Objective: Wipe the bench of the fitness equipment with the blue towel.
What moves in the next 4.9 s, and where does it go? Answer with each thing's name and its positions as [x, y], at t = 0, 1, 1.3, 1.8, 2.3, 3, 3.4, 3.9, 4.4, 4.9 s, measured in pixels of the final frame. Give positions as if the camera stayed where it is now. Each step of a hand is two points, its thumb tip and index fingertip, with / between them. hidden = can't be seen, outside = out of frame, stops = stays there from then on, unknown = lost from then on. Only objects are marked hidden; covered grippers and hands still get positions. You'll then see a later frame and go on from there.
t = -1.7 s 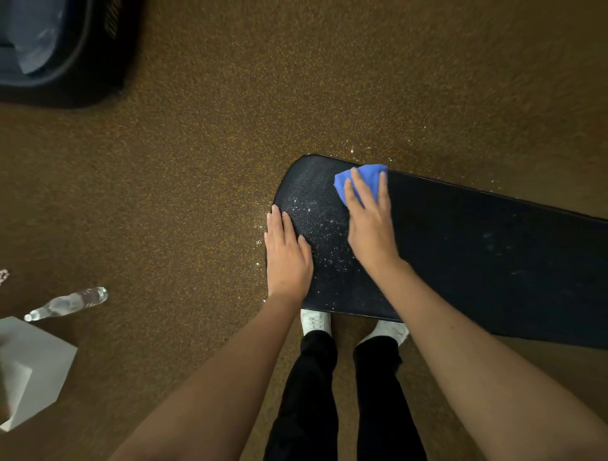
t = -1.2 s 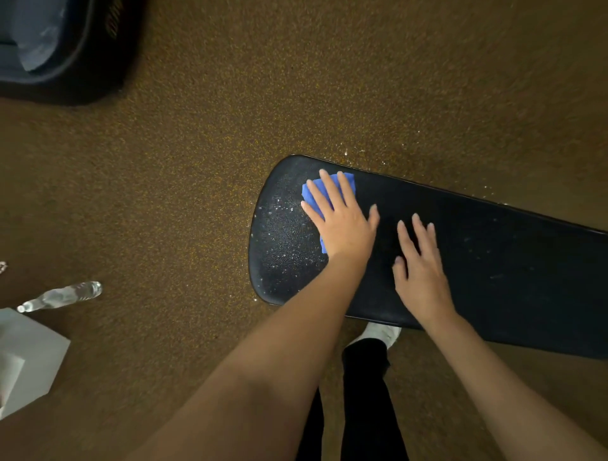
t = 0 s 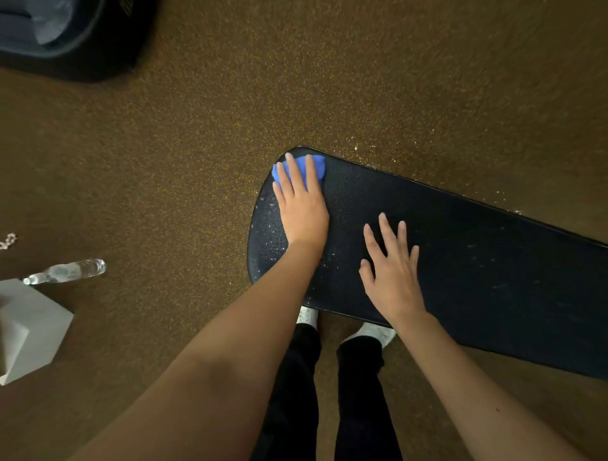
blue towel: [300, 186] [278, 204] [272, 218] [266, 227] [266, 247] [279, 275] [306, 284] [333, 265] [316, 244] [345, 239]
left hand: [309, 189]/[303, 159] [281, 199]/[268, 180] [273, 211]/[259, 203] [263, 220]/[244, 207] [259, 244]/[242, 232] [283, 271]/[261, 258] [310, 283]/[291, 262] [345, 270]/[335, 240] [322, 247]/[317, 219] [353, 248]/[355, 216]
right hand: [364, 261]/[367, 224] [363, 265]/[366, 228] [363, 264]/[366, 227] [365, 265]/[366, 227] [369, 268]/[368, 230] [373, 277]/[369, 238] [376, 276]/[370, 237] [386, 286]/[384, 247] [390, 297]/[395, 260] [388, 296]/[395, 258]

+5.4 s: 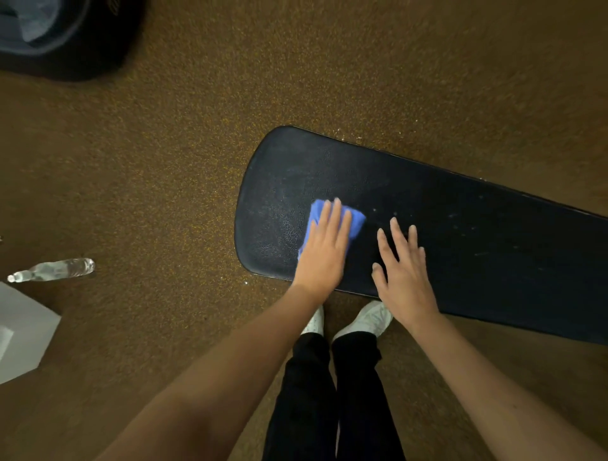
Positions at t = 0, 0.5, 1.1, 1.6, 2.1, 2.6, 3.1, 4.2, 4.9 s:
blue towel: [330, 230] [334, 227] [352, 232] [371, 228] [395, 212] [410, 226] [449, 244] [429, 221] [462, 211]
left hand: [338, 242]/[342, 211] [345, 236]/[342, 208] [324, 194]/[320, 170] [334, 208]/[335, 184] [350, 229]/[350, 202] [369, 238]/[351, 206] [388, 238]/[381, 205] [363, 219]/[364, 191] [384, 216]/[389, 189]
right hand: [375, 265]/[380, 229] [380, 264]/[392, 228] [330, 242]/[332, 206] [353, 241]/[349, 209] [379, 222]/[373, 191] [394, 234]/[390, 204] [431, 247]/[431, 217] [414, 230]/[412, 199] [444, 212]/[447, 185]

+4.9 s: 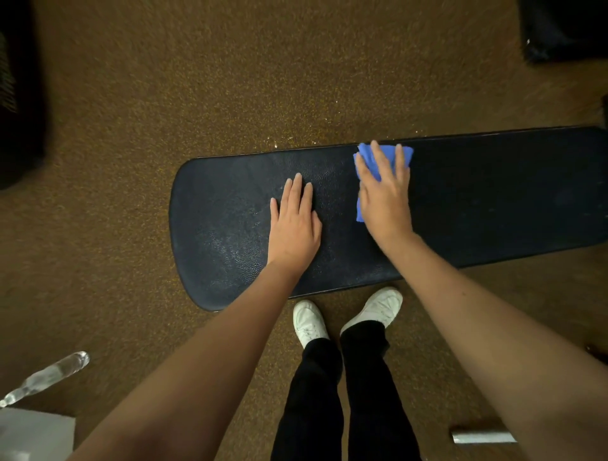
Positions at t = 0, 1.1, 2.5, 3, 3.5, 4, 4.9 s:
blue towel: [383, 177] [418, 184] [393, 176] [417, 188] [470, 220] [463, 242] [495, 176]
left hand: [311, 210]/[306, 183] [321, 205]/[315, 178] [331, 204]/[327, 176] [426, 191]/[411, 158] [481, 232]/[486, 198] [469, 256]/[475, 224] [511, 180]/[510, 147]
right hand: [366, 184]/[360, 158] [400, 191]/[398, 160] [386, 191]/[375, 153] [450, 232]/[478, 197] [503, 258]/[530, 230] [508, 252]/[530, 224] [512, 253]/[531, 223]

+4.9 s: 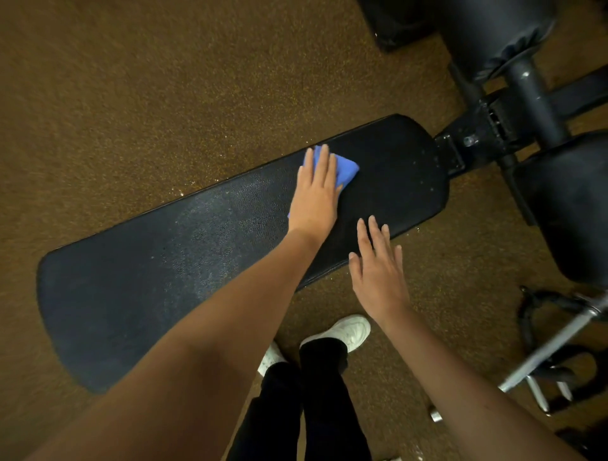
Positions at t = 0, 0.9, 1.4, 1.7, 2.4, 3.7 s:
blue towel: [325, 183] [362, 222] [373, 211] [373, 197] [412, 198] [545, 223]
left hand: [337, 184]/[328, 155] [374, 227]/[358, 200] [360, 183]/[350, 159] [352, 174]/[346, 153] [359, 171]/[354, 150] [519, 190]/[550, 176]
right hand: [353, 251]/[362, 218] [392, 258]/[411, 219] [346, 249]/[371, 201] [347, 211]/[356, 171] [386, 196]/[419, 177] [532, 244]/[581, 216]

